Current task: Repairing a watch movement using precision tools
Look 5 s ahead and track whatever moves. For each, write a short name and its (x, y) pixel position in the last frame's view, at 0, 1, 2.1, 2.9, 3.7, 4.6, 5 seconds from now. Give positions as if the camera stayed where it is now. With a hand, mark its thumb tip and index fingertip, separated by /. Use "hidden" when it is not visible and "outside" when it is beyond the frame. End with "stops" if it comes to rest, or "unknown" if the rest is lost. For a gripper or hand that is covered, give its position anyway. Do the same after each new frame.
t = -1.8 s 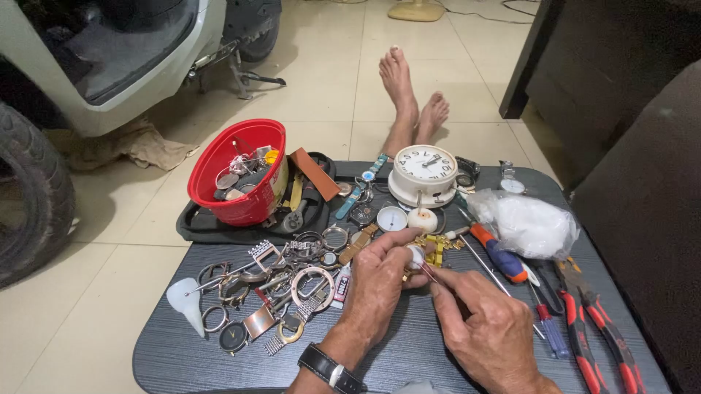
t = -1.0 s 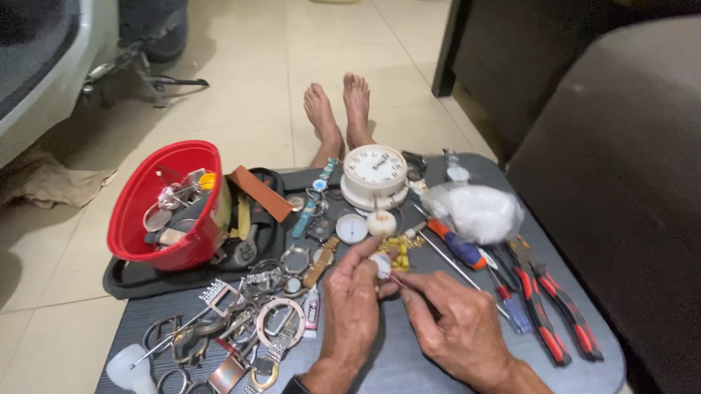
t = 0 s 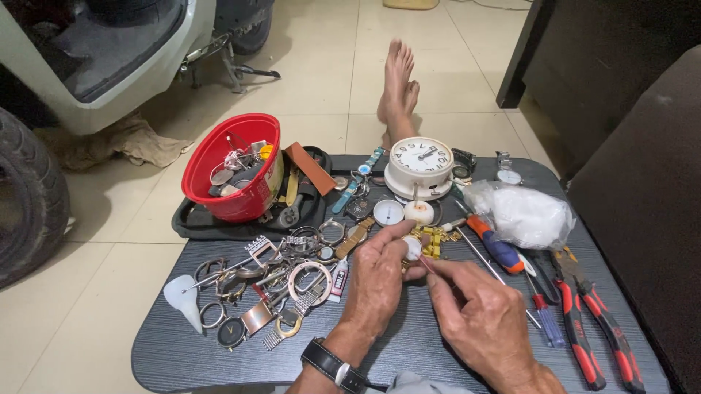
gold wristwatch: (411, 250) (413, 249) (419, 244) (421, 241) (425, 242) (417, 243) (419, 244)
pink tweezers with cotton wad: (428, 266) (432, 263) (434, 267) (438, 258) (448, 260) (435, 267) (435, 268)
left hand: (402, 244)/(416, 222) (407, 249)/(414, 220) (419, 257)/(412, 225) (416, 258)/(414, 227) (417, 259)/(415, 226) (412, 239)/(414, 230) (423, 243)/(419, 232)
right hand: (434, 284)/(428, 264) (438, 282)/(434, 261) (439, 285)/(433, 267) (442, 273)/(441, 260) (448, 277)/(450, 263) (442, 286)/(439, 266) (440, 285)/(437, 264)

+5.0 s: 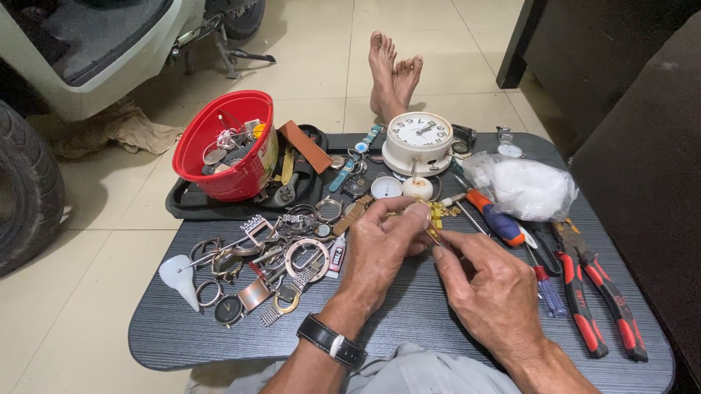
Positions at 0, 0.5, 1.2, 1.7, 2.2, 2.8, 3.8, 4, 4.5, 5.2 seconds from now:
pink tweezers with cotton wad: (436, 240) (434, 241) (444, 227) (437, 235) (442, 229) (441, 228) (440, 233) (442, 232) (438, 232) (445, 228)
left hand: (423, 214)/(419, 205) (423, 222)/(418, 203) (418, 237)/(414, 196) (421, 233)/(417, 196) (419, 239)/(417, 199) (418, 239)/(420, 199) (418, 218)/(419, 200) (417, 236)/(419, 200) stops
right hand: (441, 256)/(438, 236) (440, 259)/(437, 236) (447, 242)/(447, 229) (442, 254)/(437, 236) (446, 246)/(444, 229) (441, 245)/(441, 228) (446, 252)/(443, 236) (447, 249)/(444, 231) (444, 247)/(440, 232) (450, 247)/(448, 230)

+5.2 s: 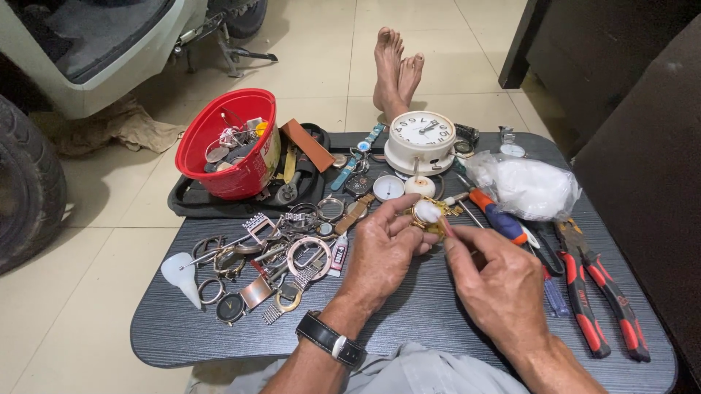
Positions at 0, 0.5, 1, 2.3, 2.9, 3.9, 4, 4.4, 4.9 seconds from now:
gold wristwatch: (426, 213) (422, 213) (424, 213) (415, 206) (401, 201) (405, 204) (405, 204) (406, 204) (410, 203)
pink tweezers with cotton wad: (447, 228) (435, 235) (443, 228) (457, 227) (451, 237) (463, 250) stops
orange and blue screwdriver: (495, 214) (495, 214) (495, 214) (495, 214) (495, 214) (491, 208) (492, 208) (497, 200) (501, 231)
plastic bag of cotton: (527, 186) (527, 186) (527, 186) (527, 186) (527, 186) (529, 172) stops
left hand: (417, 236)/(418, 198) (418, 215)/(418, 199) (417, 226)/(415, 198) (412, 223)/(405, 194) (397, 218)/(395, 190) (403, 219)/(399, 192) (403, 218)/(399, 192) (403, 220)/(401, 192) (408, 219)/(405, 189)
right hand: (452, 247)/(450, 230) (443, 255)/(438, 237) (447, 247)/(445, 232) (463, 244)/(467, 230) (452, 250)/(456, 239) (500, 220)/(508, 206) (500, 224)/(511, 205) (503, 218)/(516, 204) (483, 246)/(508, 227)

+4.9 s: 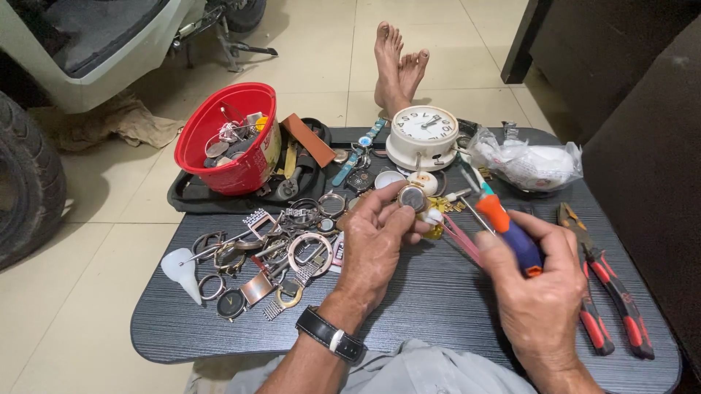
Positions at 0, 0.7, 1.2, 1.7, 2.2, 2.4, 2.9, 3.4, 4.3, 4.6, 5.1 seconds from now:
orange and blue screwdriver: (504, 227) (479, 241) (475, 241) (485, 236) (462, 247) (461, 246) (506, 226) (498, 220) stops
left hand: (410, 214)/(406, 184) (409, 213)/(408, 185) (410, 217)/(412, 185) (412, 218)/(418, 192) (417, 218)/(409, 198) (420, 219)/(414, 198) (407, 209)/(408, 197) (407, 210)/(408, 199) (404, 218)/(404, 196) stops
right hand: (485, 241)/(511, 223) (474, 247)/(480, 234) (469, 250)/(478, 238) (477, 241)/(492, 229) (454, 258)/(463, 241) (453, 258)/(462, 241) (502, 232)/(523, 222) (492, 227)/(514, 221) (467, 244)/(479, 227) (462, 257)/(468, 233) (460, 254)/(469, 233)

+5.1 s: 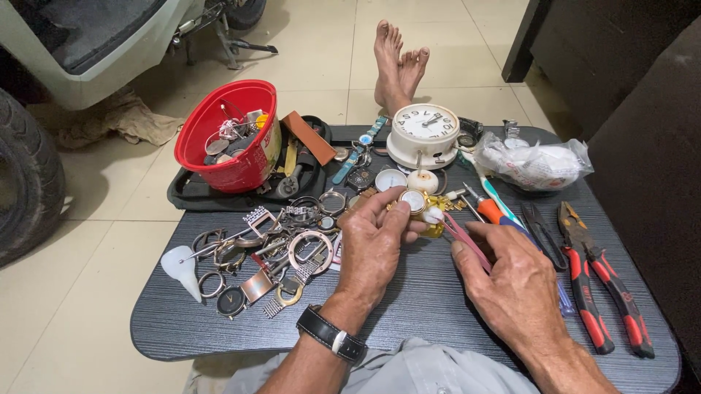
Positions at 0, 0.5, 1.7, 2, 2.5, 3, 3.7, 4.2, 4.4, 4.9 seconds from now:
pink tweezers with cotton wad: (467, 240) (452, 221) (460, 227) (445, 218) (437, 225) (446, 223) (430, 229) (430, 229) (435, 225) (432, 233)
left hand: (405, 209)/(403, 191) (406, 210)/(405, 192) (403, 216)/(398, 189) (413, 219)/(409, 195) (417, 225)/(414, 197) (418, 228)/(411, 194) (416, 210)/(407, 193) (409, 206)/(410, 193) (399, 203)/(408, 189) (407, 208)/(414, 198)
right hand: (460, 252)/(469, 230) (454, 234)/(458, 221) (461, 243)/(469, 234) (452, 235)/(454, 226) (440, 241)/(441, 232) (449, 238)/(451, 230) (439, 250)/(435, 235) (441, 248)/(436, 235) (444, 245)/(442, 232) (439, 251)/(435, 235)

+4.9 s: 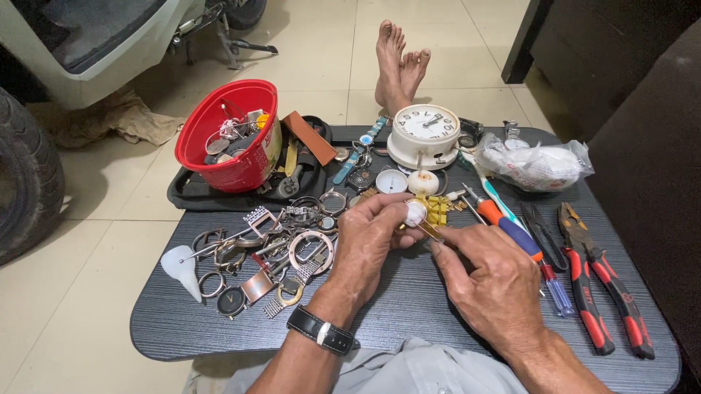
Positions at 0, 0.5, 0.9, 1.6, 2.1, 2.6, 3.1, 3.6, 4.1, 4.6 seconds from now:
gold wristwatch: (414, 212) (416, 210) (406, 200) (407, 201) (420, 213) (406, 203) (409, 202) (421, 213) (419, 207) (414, 206)
pink tweezers with cotton wad: (432, 232) (434, 223) (443, 222) (435, 223) (441, 217) (442, 221) (446, 223) (442, 222) (438, 222) (434, 224)
left hand: (406, 208)/(413, 198) (408, 218)/(415, 198) (401, 207)/(397, 183) (404, 214)/(401, 185) (415, 228)/(419, 193) (407, 218)/(403, 184) (401, 203)/(407, 189) (409, 210)/(419, 201) (404, 208)/(418, 197) (415, 208)/(415, 196)
right hand: (438, 251)/(435, 235) (441, 239)/(440, 228) (449, 239)/(451, 229) (441, 243)/(441, 230) (442, 235)/(443, 228) (446, 242)/(447, 229) (448, 241)/(450, 231) (444, 238)/(446, 230) (445, 241)/(444, 231) (440, 242)/(439, 230)

